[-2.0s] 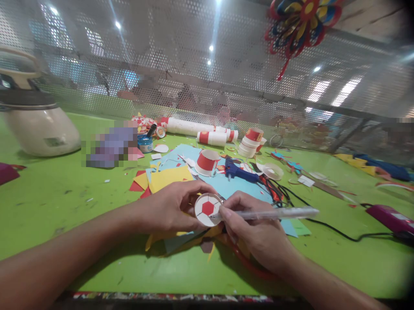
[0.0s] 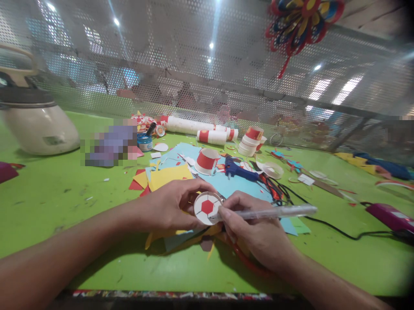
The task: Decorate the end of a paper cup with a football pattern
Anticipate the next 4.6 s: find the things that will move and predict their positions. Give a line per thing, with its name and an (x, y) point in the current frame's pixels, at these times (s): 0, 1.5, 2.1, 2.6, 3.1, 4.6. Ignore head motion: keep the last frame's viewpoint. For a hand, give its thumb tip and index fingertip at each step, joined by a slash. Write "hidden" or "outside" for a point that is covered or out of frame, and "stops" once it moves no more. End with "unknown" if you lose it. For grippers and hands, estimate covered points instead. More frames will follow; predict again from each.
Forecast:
paper cup with football-pattern end: (207, 208) (206, 209) (207, 209) (207, 204) (208, 203) (209, 199)
translucent white pen: (264, 214) (261, 214) (261, 212) (268, 209) (272, 205) (265, 209)
left hand: (211, 228)/(218, 200) (205, 228)/(217, 202) (206, 227)/(218, 201) (212, 222)/(217, 193) (211, 222)/(218, 196) (215, 217)/(217, 189)
right hand: (217, 210)/(222, 221) (217, 216)/(221, 226) (218, 215)/(221, 224) (221, 202)/(224, 213) (229, 195)/(229, 209) (221, 193)/(223, 189)

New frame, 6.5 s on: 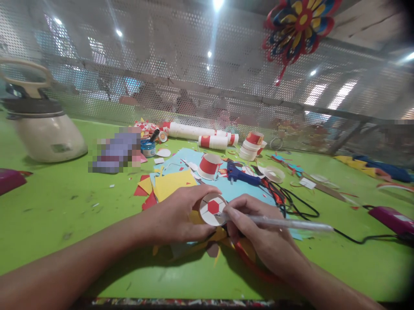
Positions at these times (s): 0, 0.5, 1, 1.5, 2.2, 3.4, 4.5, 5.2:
right hand: (226, 208)/(227, 220) (225, 209)/(225, 220) (225, 209)/(226, 221) (225, 211)/(227, 223) (225, 214)/(228, 225) (226, 210)/(226, 221) (223, 218)/(226, 228) (228, 211)/(228, 224)

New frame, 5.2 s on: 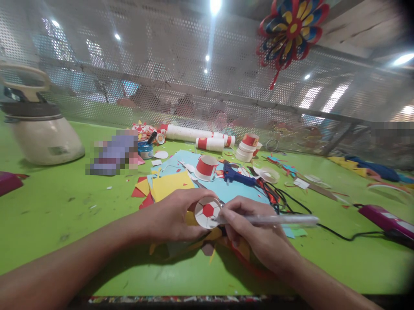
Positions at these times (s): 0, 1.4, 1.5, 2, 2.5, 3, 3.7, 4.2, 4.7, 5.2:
paper cup with football-pattern end: (208, 212) (214, 211) (216, 217) (216, 207) (214, 206) (208, 203) (207, 213) stops
translucent white pen: (265, 220) (268, 214) (268, 210) (265, 204) (267, 203) (271, 211) (264, 214) stops
left hand: (210, 230)/(220, 211) (214, 228)/(221, 202) (215, 236)/(225, 208) (216, 223)/(217, 196) (213, 224)/(220, 194) (210, 219)/(217, 193) (209, 231)/(219, 208) (204, 230)/(219, 210) (204, 230)/(219, 212) (205, 231)/(220, 215)
right hand: (222, 210)/(223, 223) (223, 199)/(227, 201) (223, 199)/(226, 202) (225, 198)/(232, 194) (224, 205)/(231, 202) (232, 195)/(231, 193) (219, 214)/(223, 221) (218, 215)/(223, 226) stops

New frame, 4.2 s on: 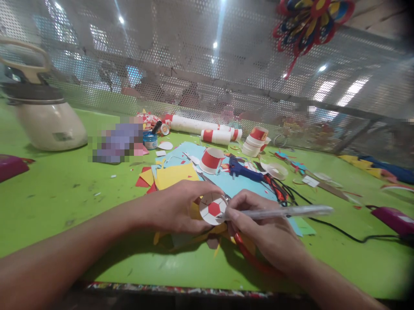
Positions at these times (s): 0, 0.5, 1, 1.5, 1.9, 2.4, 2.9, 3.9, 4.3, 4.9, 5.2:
left hand: (210, 224)/(226, 204) (210, 223)/(227, 207) (211, 225)/(228, 209) (213, 227)/(226, 216) stops
right hand: (225, 210)/(230, 220) (225, 212)/(229, 221) (223, 210)/(228, 220) (224, 214)/(229, 221) (223, 212)/(228, 221) (222, 215)/(229, 224) (223, 211)/(227, 221) (222, 217)/(228, 225) (222, 212)/(227, 223) (220, 217)/(226, 227) (220, 219)/(225, 229)

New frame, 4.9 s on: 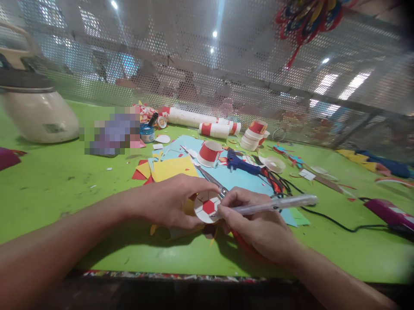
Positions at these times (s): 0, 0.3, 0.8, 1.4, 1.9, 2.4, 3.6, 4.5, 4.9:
paper cup with football-pattern end: (208, 207) (208, 207) (208, 208) (207, 207) (208, 207) (208, 207) (207, 207) (208, 205) (211, 198)
translucent white pen: (265, 206) (265, 207) (263, 208) (264, 206) (262, 208) (265, 206) (264, 208) (292, 197) (262, 201)
left hand: (203, 221)/(225, 205) (204, 221)/(224, 205) (204, 223)/(222, 205) (204, 221)/(224, 205) (205, 222)/(219, 208) (204, 221)/(220, 209) (202, 222)/(221, 204) (203, 219)/(225, 202) (210, 213)/(225, 186)
right hand: (216, 208)/(222, 217) (216, 210)/(221, 219) (216, 215)/(220, 223) (216, 210)/(221, 219) (216, 213)/(220, 223) (217, 206)/(221, 216) (215, 209)/(220, 219) (242, 177)/(232, 184) (223, 193)/(222, 188)

